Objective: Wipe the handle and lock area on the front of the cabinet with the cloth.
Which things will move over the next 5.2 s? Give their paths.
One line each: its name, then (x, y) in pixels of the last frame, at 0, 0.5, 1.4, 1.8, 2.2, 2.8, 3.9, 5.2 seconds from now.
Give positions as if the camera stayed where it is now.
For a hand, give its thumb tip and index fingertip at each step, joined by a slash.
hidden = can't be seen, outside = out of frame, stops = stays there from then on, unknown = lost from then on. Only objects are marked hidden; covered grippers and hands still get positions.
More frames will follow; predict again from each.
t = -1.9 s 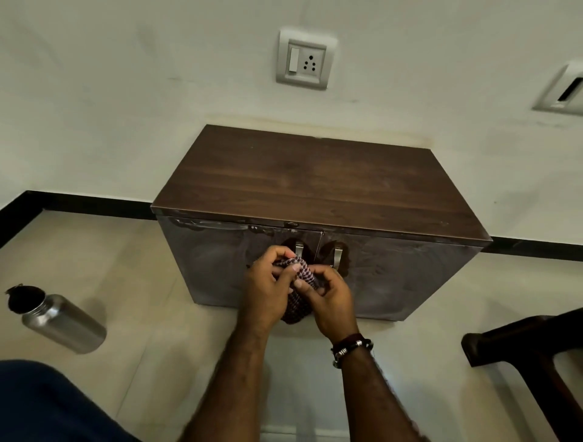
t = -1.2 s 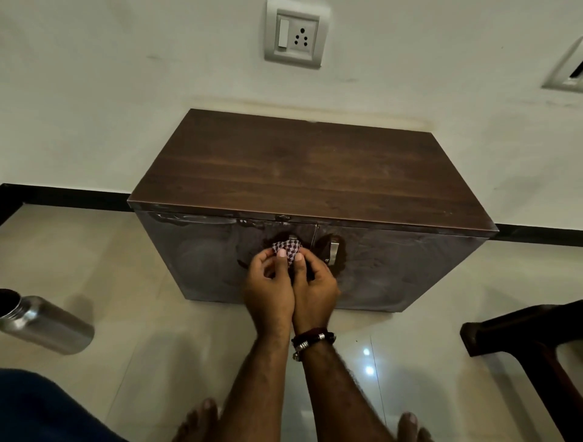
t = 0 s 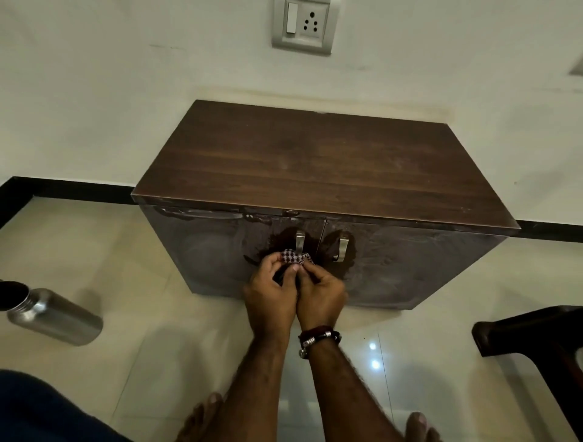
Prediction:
maroon checkered cloth: (293, 258) (275, 260) (350, 246) (339, 244) (336, 252) (339, 255) (331, 263) (340, 243)
left hand: (294, 265)/(280, 252) (296, 266)/(284, 247) (328, 241)/(320, 241) (340, 247)/(323, 235) (340, 259)/(324, 247) (334, 268)/(319, 254) (332, 271)/(323, 252) (341, 242)/(328, 238)
right hand: (299, 269)/(303, 260) (292, 271)/(294, 263) (343, 254)/(351, 241) (341, 253)/(344, 246) (343, 261)/(342, 247) (342, 267)/(346, 255) (333, 273)/(334, 268) (346, 253)/(350, 244)

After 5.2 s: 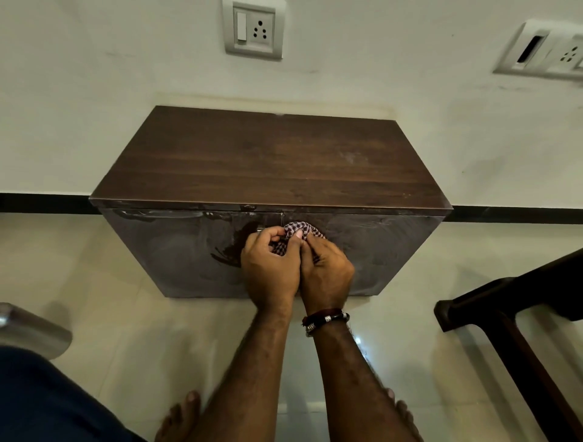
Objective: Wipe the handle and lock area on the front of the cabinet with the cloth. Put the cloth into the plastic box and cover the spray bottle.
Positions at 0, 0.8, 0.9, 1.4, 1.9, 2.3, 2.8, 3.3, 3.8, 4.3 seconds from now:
maroon checkered cloth: (298, 233) (312, 208) (318, 193) (380, 15) outside hidden hidden hidden hidden outside
left hand: (298, 231)/(286, 230) (320, 170)/(314, 169) (320, 152)/(316, 151) (338, 0)/outside outside outside unknown
right hand: (304, 242)/(307, 233) (328, 185)/(333, 171) (338, 167)/(342, 154) (412, 79)/(378, 83) outside outside unknown

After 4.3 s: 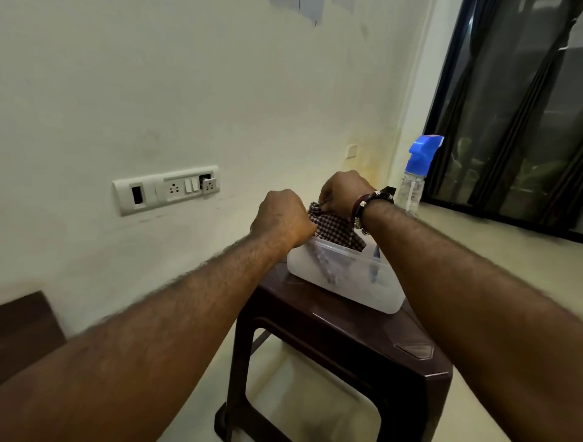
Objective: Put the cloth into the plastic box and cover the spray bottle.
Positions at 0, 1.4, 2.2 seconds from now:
maroon checkered cloth: (334, 235) (374, 271) (374, 271)
clear spray bottle with blue nozzle: (404, 208) (436, 222) (422, 228)
left hand: (312, 226)/(304, 221) (435, 202)/(397, 183) (393, 224)/(385, 200)
right hand: (323, 209)/(322, 204) (424, 123)/(420, 127) (404, 129)/(423, 136)

